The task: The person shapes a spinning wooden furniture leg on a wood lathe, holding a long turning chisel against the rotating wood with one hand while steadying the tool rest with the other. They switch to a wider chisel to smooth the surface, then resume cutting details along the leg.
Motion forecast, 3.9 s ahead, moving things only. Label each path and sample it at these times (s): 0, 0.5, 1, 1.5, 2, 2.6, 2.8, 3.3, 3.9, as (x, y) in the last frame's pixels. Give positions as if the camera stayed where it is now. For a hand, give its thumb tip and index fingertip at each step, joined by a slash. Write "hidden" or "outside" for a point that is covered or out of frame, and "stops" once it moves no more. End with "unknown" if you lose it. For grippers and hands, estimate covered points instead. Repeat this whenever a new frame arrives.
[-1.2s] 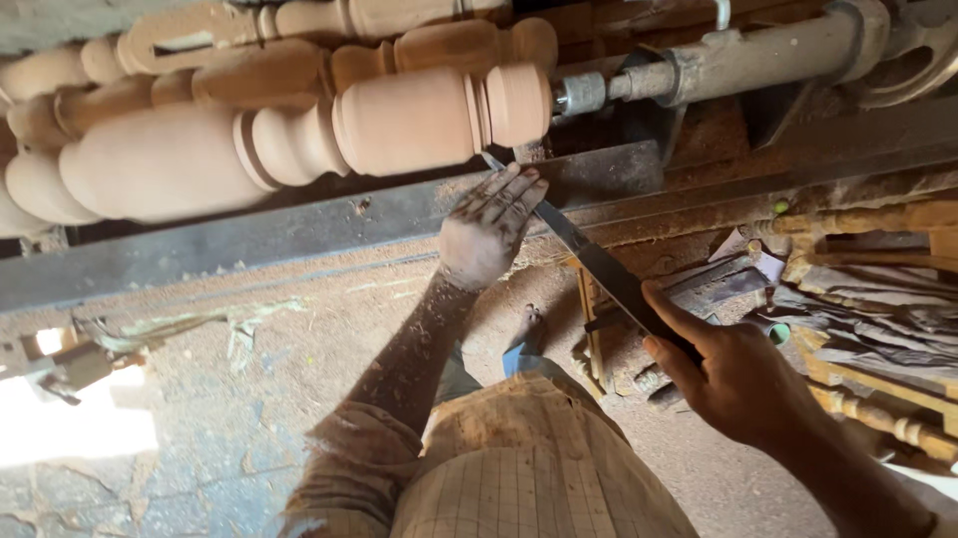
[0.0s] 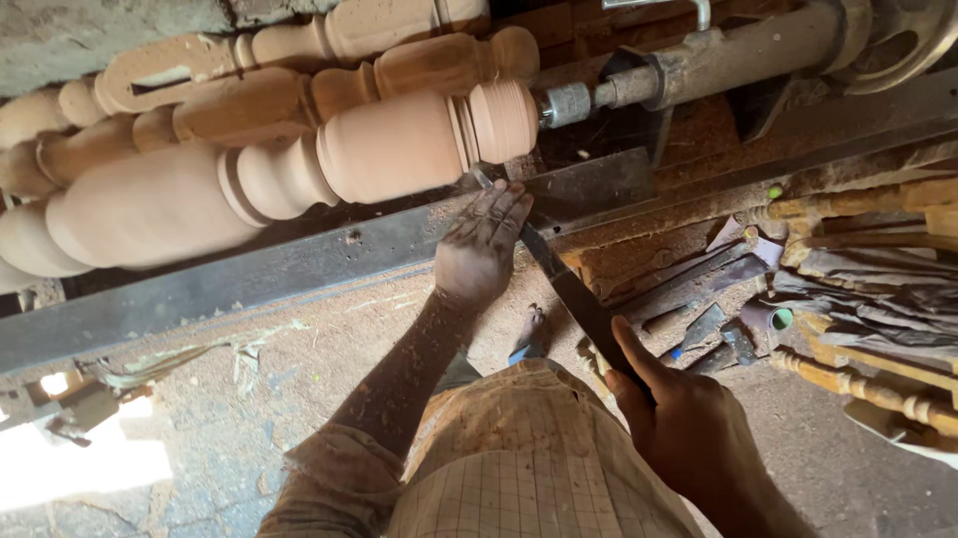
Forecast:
long flat steel turning chisel: (572, 294) (542, 307) (577, 285) (571, 288) (555, 297) (544, 305) (543, 305) (566, 293) (616, 272)
left hand: (503, 217)/(526, 194) (516, 220)/(528, 196) (515, 217)/(526, 191) (505, 217)/(525, 189) (512, 220)/(530, 198) (507, 220)/(521, 197) (508, 225)/(520, 196) (511, 211)/(526, 185) (393, 422)/(392, 418)
right hand: (604, 376)/(616, 315) (556, 403)/(581, 338) (620, 379)/(630, 319) (605, 383)/(617, 319) (582, 378)/(594, 300) (562, 401)/(586, 334) (558, 402)/(583, 338) (594, 387)/(608, 323) (667, 362)/(673, 353)

